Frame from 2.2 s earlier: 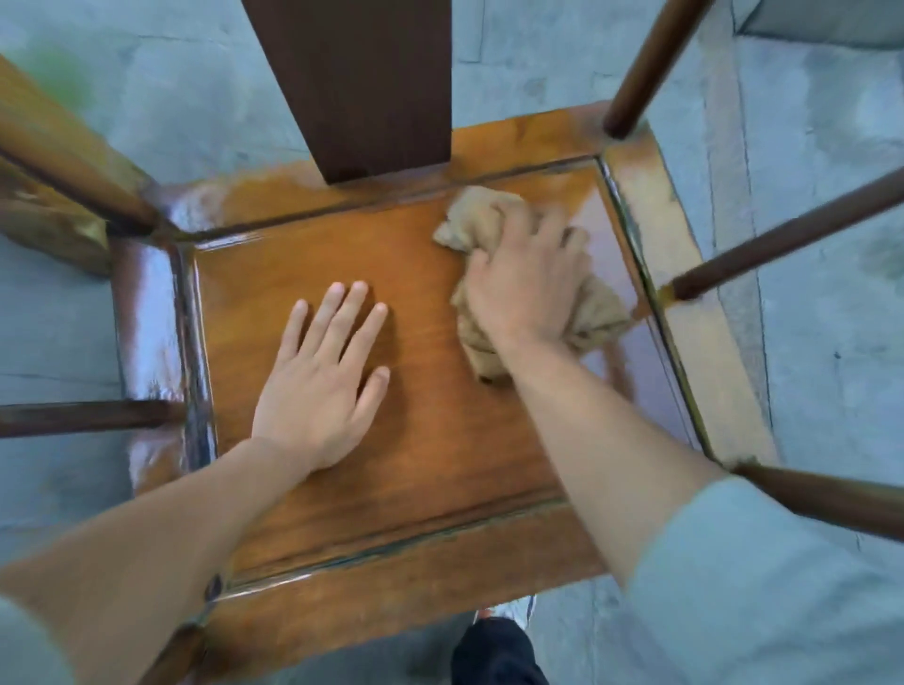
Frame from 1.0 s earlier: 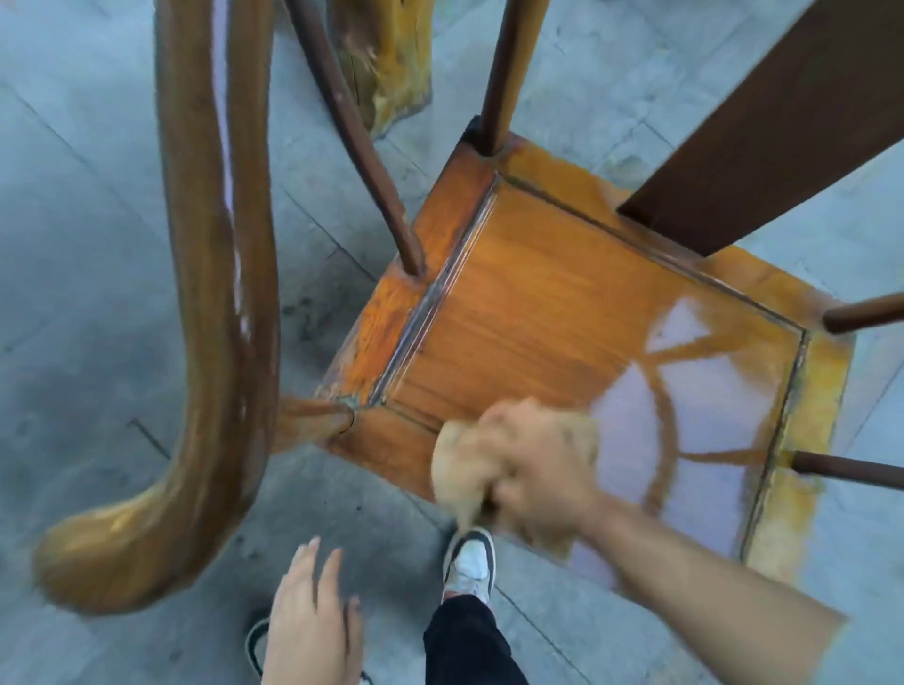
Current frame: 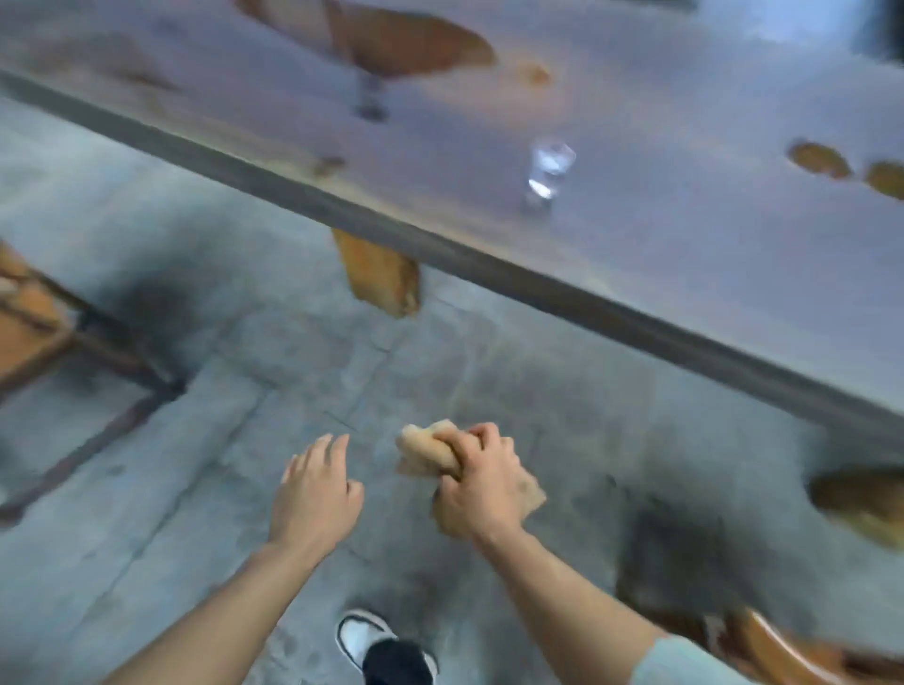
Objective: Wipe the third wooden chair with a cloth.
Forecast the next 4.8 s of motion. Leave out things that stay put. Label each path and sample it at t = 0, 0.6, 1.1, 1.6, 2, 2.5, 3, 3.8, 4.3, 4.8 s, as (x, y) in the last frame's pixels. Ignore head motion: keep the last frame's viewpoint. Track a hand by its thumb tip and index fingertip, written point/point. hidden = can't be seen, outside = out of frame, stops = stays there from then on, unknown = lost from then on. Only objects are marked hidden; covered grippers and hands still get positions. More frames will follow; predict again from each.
tan cloth: (459, 473) outside outside outside outside outside outside outside outside outside
left hand: (347, 486)/(337, 446) outside outside outside outside outside outside outside outside outside
right hand: (448, 482)/(438, 436) outside outside outside outside outside outside outside outside outside

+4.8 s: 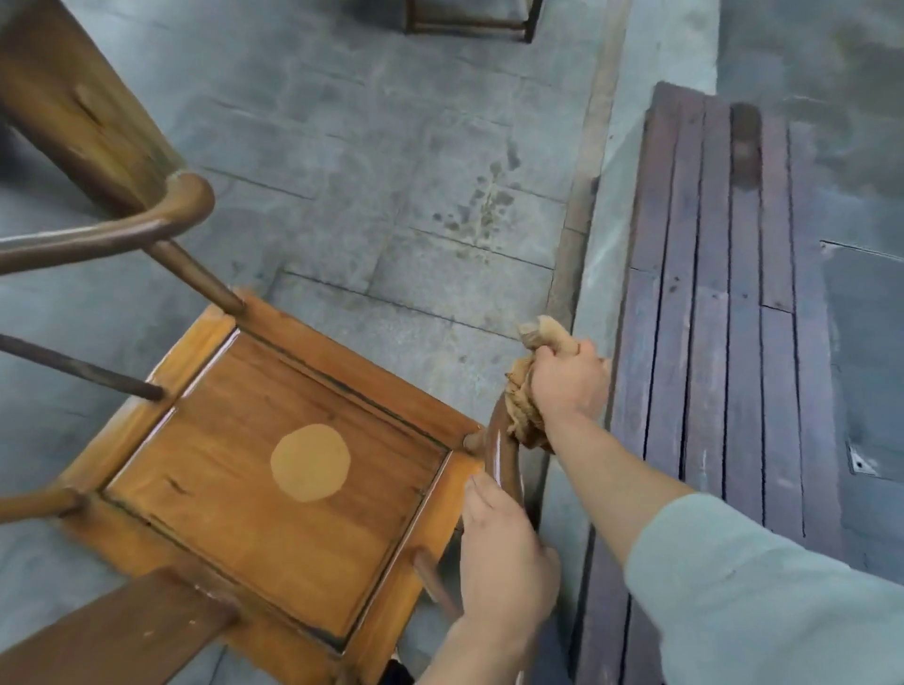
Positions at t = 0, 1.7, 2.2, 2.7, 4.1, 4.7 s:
tan cloth: (534, 384) (220, 365) (193, 423) (162, 487) (296, 634) (346, 530)
left hand: (528, 535)/(493, 476) (366, 357)/(347, 356) unknown
right hand: (547, 347)/(566, 350) (190, 373)/(161, 366) unknown

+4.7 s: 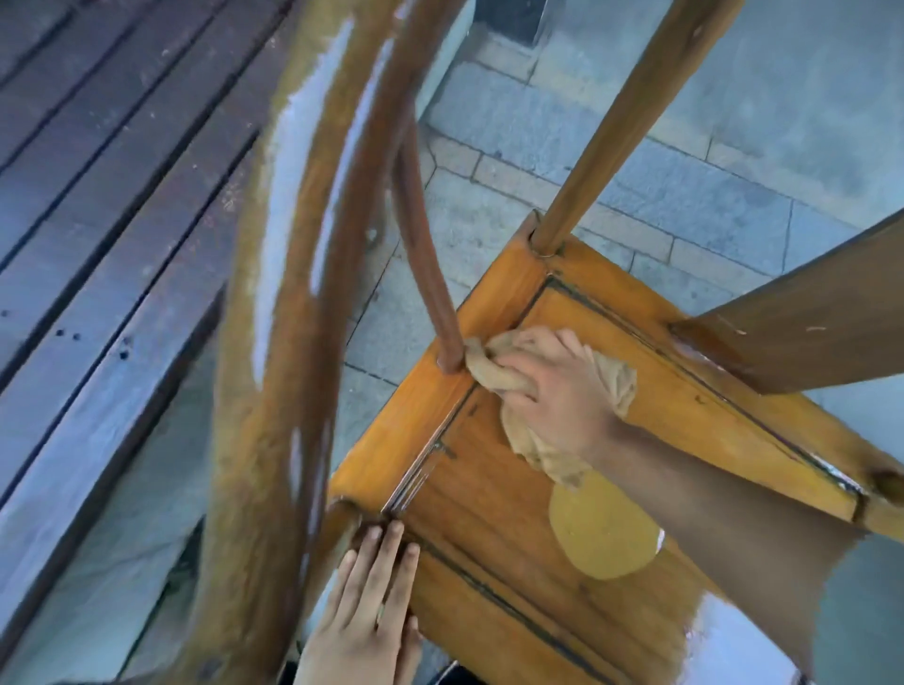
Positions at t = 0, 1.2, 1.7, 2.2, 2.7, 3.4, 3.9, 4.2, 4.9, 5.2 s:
tan cloth: (554, 407) (475, 545) (543, 406) (543, 586) (599, 432) (569, 642) (510, 578) (497, 553) (543, 528) (679, 432)
left hand: (404, 615)/(408, 551) (385, 608)/(401, 557) (435, 550)/(425, 497) (412, 541)/(430, 496) (421, 518)/(432, 467) (413, 531)/(422, 485) (413, 522)/(435, 472) (424, 515)/(424, 477) stops
right hand: (506, 392)/(495, 364) (485, 661)/(474, 648) (533, 402)/(489, 380) (499, 619)/(461, 579) (580, 406)/(553, 370) (566, 618)/(617, 600) (541, 586)/(611, 545) (460, 608)/(458, 542) (502, 552)/(522, 496) (656, 409)/(683, 395)

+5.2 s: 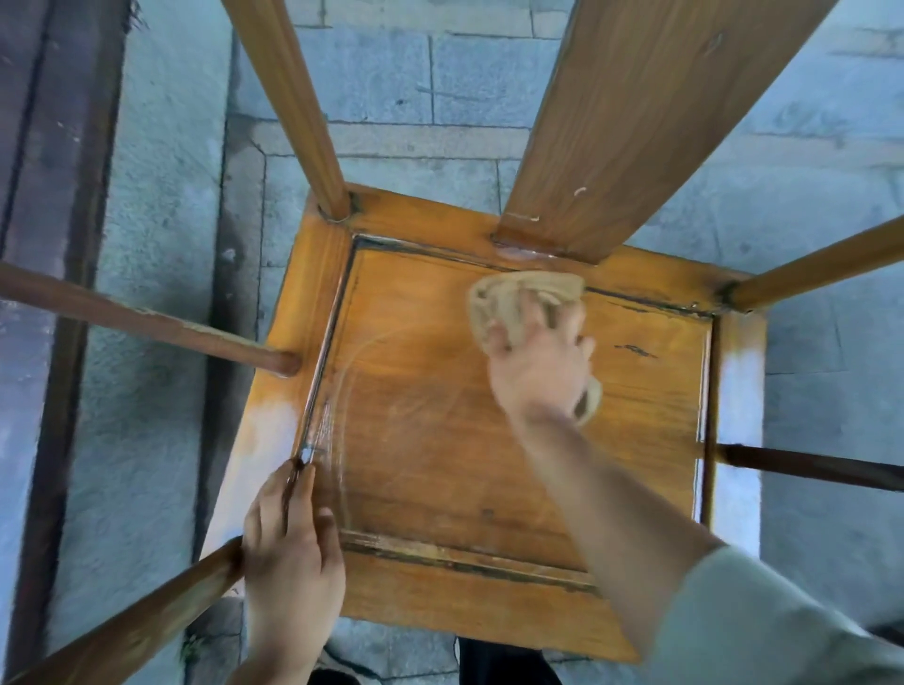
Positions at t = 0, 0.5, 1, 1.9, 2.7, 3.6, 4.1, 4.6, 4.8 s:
tan cloth: (530, 332) (564, 316) (365, 352) (383, 528) (501, 578) (438, 514) (416, 406) (380, 447) (541, 374)
left hand: (315, 514)/(309, 473) (329, 515)/(315, 469) (316, 559)/(285, 485) (307, 642)/(299, 575) (330, 647)/(318, 568) (339, 623)/(320, 568) (330, 585)/(313, 525) (356, 531)/(340, 475) (375, 498)/(356, 440)
right hand: (498, 321)/(526, 296) (538, 294)/(566, 278) (342, 383)/(332, 349) (380, 568)/(346, 544) (500, 612)/(486, 564) (401, 593)/(411, 513) (411, 419)/(397, 372) (369, 444)/(378, 393) (529, 364)/(557, 293)

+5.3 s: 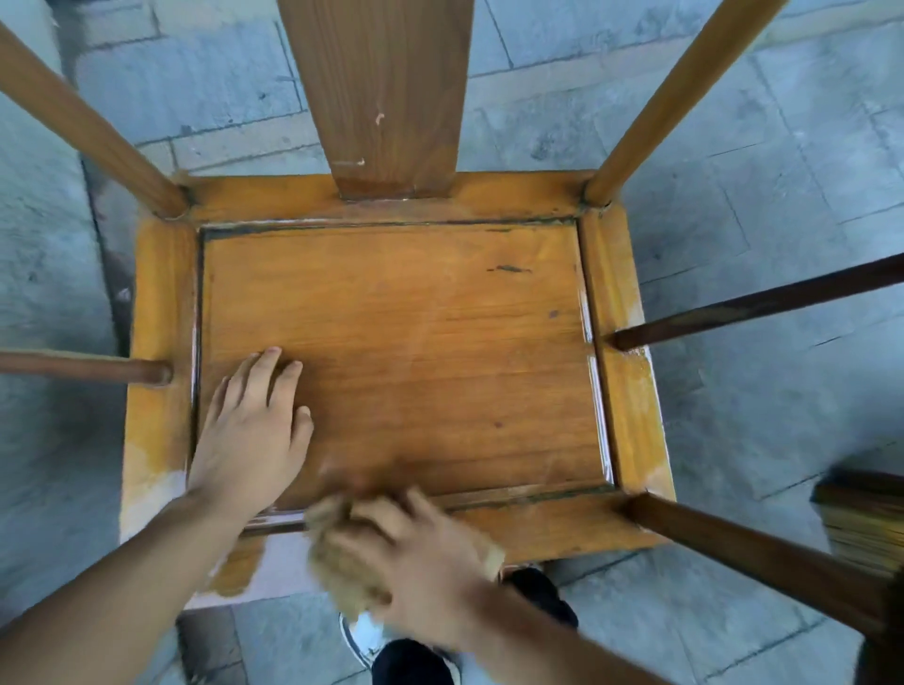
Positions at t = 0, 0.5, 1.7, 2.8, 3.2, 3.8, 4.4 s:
tan cloth: (381, 558) (540, 492) (415, 300) (332, 570) (620, 633) (359, 543) outside
left hand: (299, 407)/(289, 372) (363, 454)/(366, 408) (258, 598)/(239, 546) (281, 623)/(250, 566) (450, 554)/(434, 487) outside outside
right hand: (358, 595)/(336, 521) (525, 488)/(559, 437) (395, 291)/(410, 246) (365, 566)/(330, 520) (576, 563)/(611, 526) (318, 538)/(338, 469) outside/(365, 620)

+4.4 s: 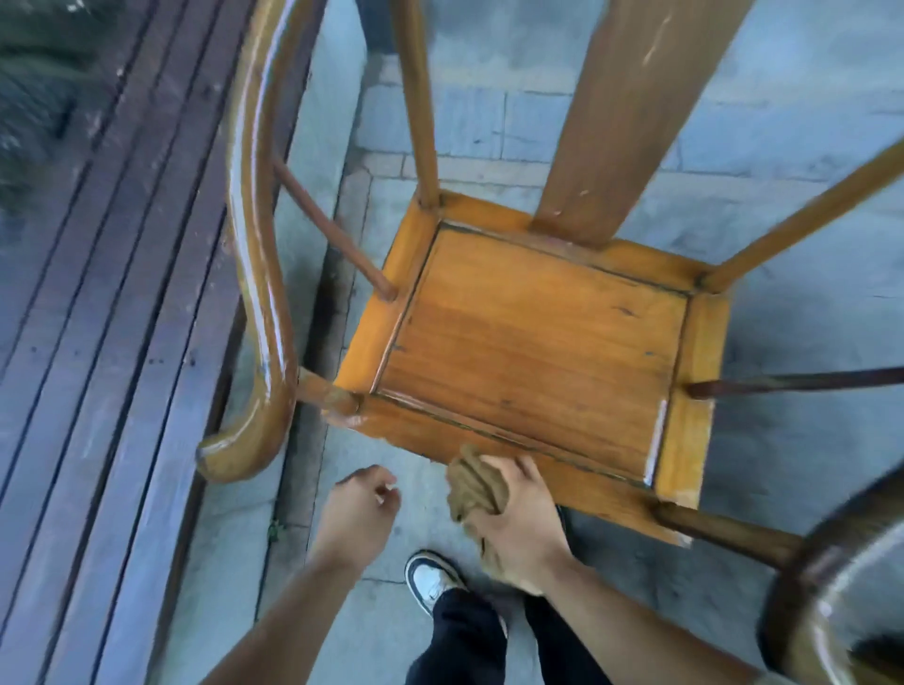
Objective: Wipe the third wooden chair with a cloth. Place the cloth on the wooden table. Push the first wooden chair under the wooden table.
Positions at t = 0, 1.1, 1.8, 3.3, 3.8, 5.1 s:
tan cloth: (487, 511) hidden outside outside stops
wooden armchair with light back splat: (534, 346) (534, 346) (534, 346) (534, 346) (558, 330) (547, 322)

